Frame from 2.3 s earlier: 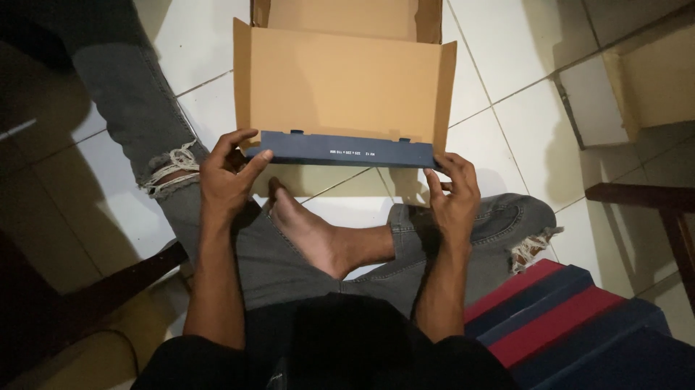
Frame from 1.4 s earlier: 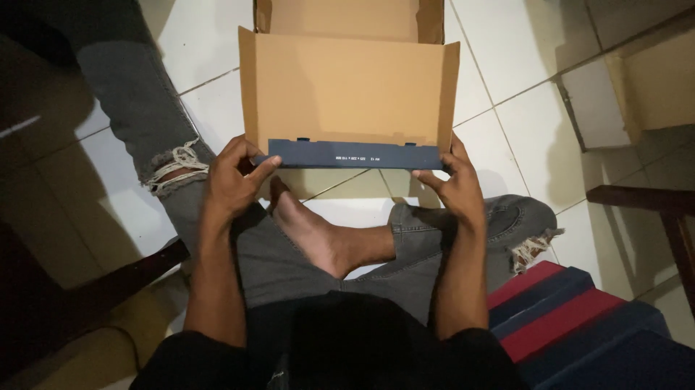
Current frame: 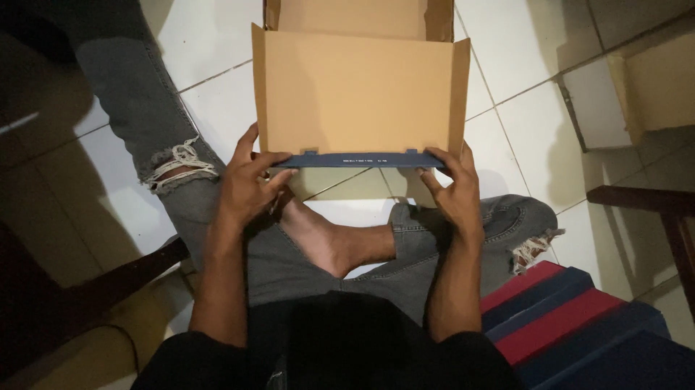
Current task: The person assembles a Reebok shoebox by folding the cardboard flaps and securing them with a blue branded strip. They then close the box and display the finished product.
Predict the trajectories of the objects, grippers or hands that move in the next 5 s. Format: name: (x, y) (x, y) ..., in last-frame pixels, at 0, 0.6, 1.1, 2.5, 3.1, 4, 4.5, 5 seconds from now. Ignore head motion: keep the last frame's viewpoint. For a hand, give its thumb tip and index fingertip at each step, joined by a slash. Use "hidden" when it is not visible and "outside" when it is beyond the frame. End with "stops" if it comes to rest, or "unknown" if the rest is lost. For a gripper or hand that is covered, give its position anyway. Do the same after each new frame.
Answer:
brown and navy cardboard shoebox: (359, 62) (365, 66) (366, 70) (366, 78) (369, 78) (344, 66) (334, 78) (324, 89)
left hand: (291, 170)/(287, 155) (307, 173)/(299, 161) (306, 179)/(302, 165) (288, 182)/(290, 166) (291, 181)/(293, 167) (333, 191)/(327, 178) (374, 217)/(377, 195) (405, 212)/(401, 192)
right hand: (421, 172)/(429, 149) (426, 171)/(439, 155) (424, 176)/(449, 157) (396, 166)/(411, 180) (404, 171)/(410, 167) (370, 167)/(382, 152) (395, 181)/(409, 155) (404, 178)/(415, 140)

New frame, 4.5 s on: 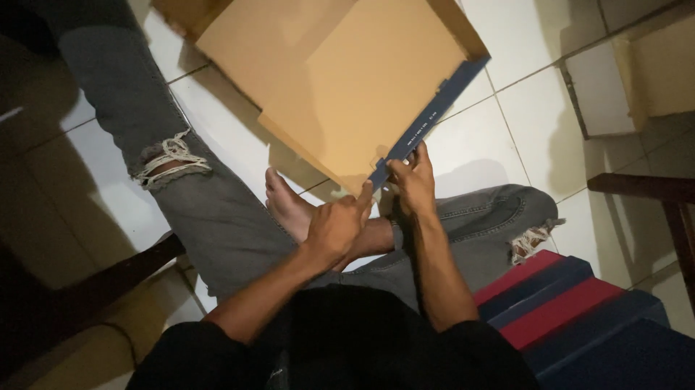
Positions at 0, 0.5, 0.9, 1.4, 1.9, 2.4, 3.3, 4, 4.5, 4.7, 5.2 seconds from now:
brown and navy cardboard shoebox: (326, 63) (315, 74) (317, 80) (315, 78) (310, 83) (311, 82) (314, 85) (307, 106) (302, 119) (297, 121) (294, 120)
left hand: (369, 206)/(372, 184) (400, 201)/(397, 180) (388, 163)/(386, 163) (399, 162)/(398, 160) (394, 158)/(396, 157) (400, 161)/(404, 157) (407, 205)/(404, 185) (365, 238)/(356, 225) (399, 179)/(395, 185) (402, 169)/(403, 171) (408, 167)/(412, 164)
right hand: (391, 170)/(405, 142) (399, 166)/(410, 126) (408, 168)/(418, 129) (407, 168)/(420, 127) (408, 167)/(419, 133) (415, 161)/(422, 136) (413, 159)/(423, 149) (424, 156)/(434, 151) (429, 155)/(435, 157) (427, 160)/(429, 162) (418, 162)/(419, 165)

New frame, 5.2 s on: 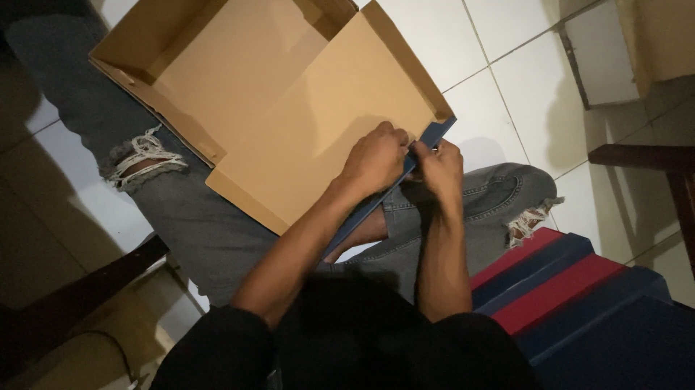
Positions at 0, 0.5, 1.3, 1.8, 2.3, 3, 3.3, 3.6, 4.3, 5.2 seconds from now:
brown and navy cardboard shoebox: (276, 108) (274, 109) (290, 94) (307, 84) (338, 74) (340, 42) (348, 41) (347, 41) (351, 41) (356, 43)
left hand: (399, 152)/(404, 148) (402, 151)/(401, 143) (429, 155)/(432, 131) (411, 157)/(423, 131) (299, 163)/(306, 150) (338, 124)/(342, 117) (338, 129)/(344, 98) (307, 145)/(317, 136) (317, 145)/(325, 139) (317, 143)/(326, 143)
right hand: (409, 145)/(411, 148) (412, 144)/(416, 144) (437, 118)/(436, 115) (435, 116)/(429, 114) (518, 98)/(491, 80) (370, 155)/(371, 150) (356, 130)/(353, 105) (360, 119)/(355, 110) (340, 134)/(327, 128) (341, 131)/(329, 125)

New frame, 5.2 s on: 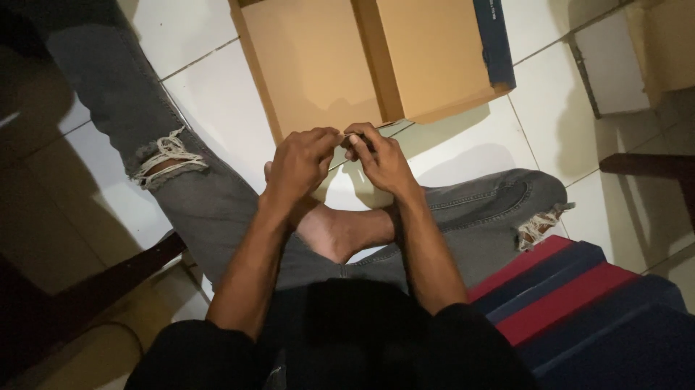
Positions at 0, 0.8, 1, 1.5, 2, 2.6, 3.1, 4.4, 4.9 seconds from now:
left hand: (330, 149)/(338, 150) (333, 148)/(339, 143) (337, 149)/(339, 147) (339, 146)/(344, 144) (344, 136)/(338, 138) (336, 133)/(340, 130) (338, 140)/(335, 141) (312, 142)/(323, 134) (321, 162)/(327, 146)
right hand: (353, 138)/(342, 133) (342, 144)/(333, 138) (341, 145)/(337, 139) (344, 148)/(339, 139) (345, 147)/(340, 140) (344, 151)/(336, 126) (344, 151)/(337, 121) (345, 143)/(343, 141) (348, 141)/(347, 139)

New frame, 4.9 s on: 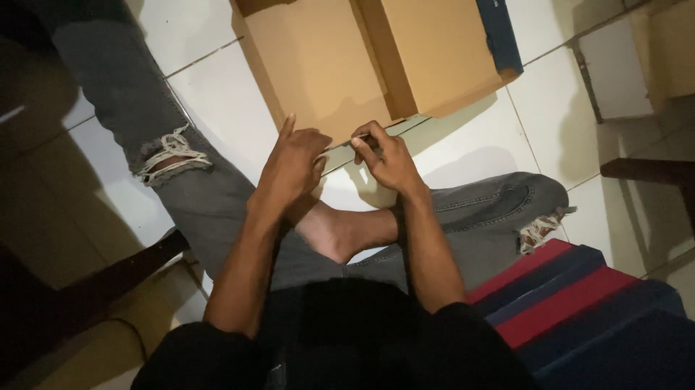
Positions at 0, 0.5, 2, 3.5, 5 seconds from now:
brown and navy cardboard shoebox: (374, 52) (378, 53) (370, 70) (370, 61) (379, 71)
left hand: (325, 162)/(331, 147) (318, 160)/(324, 146) (371, 194)/(373, 185) (366, 181)/(365, 179) (327, 183)/(330, 180)
right hand: (353, 142)/(351, 140) (356, 140)/(354, 137) (407, 143)/(408, 139) (390, 137)/(396, 140) (406, 152)/(407, 144)

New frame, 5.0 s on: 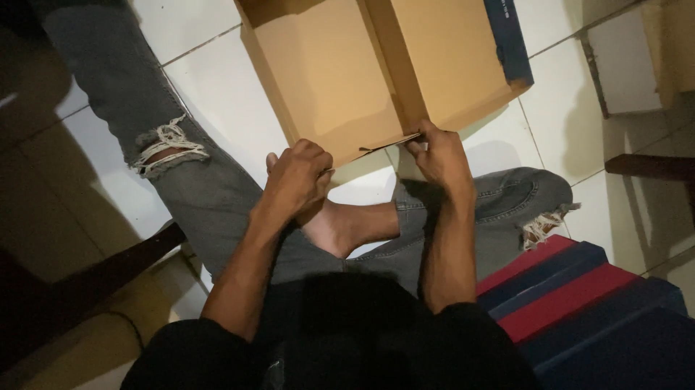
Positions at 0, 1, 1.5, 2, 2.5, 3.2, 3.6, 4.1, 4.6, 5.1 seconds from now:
brown and navy cardboard shoebox: (382, 61) (384, 58) (384, 56) (363, 46) (372, 49) (389, 54) (392, 57) (388, 54) (387, 56) (382, 58)
left hand: (329, 175)/(332, 173) (333, 174)/(332, 168) (339, 166)/(334, 171) (376, 192)/(387, 172) (273, 123)/(273, 110) (321, 142)/(322, 125) (328, 134)/(334, 109) (337, 146)/(344, 125) (340, 146)/(347, 135) (341, 155)/(347, 148)
right hand: (409, 145)/(410, 136) (368, 148)/(365, 148) (368, 148)/(364, 150) (410, 117)/(427, 98) (427, 111)/(436, 104) (355, 172)/(365, 165) (345, 151)/(346, 132) (348, 154)/(346, 146) (351, 154)/(350, 143) (350, 153)/(349, 150)

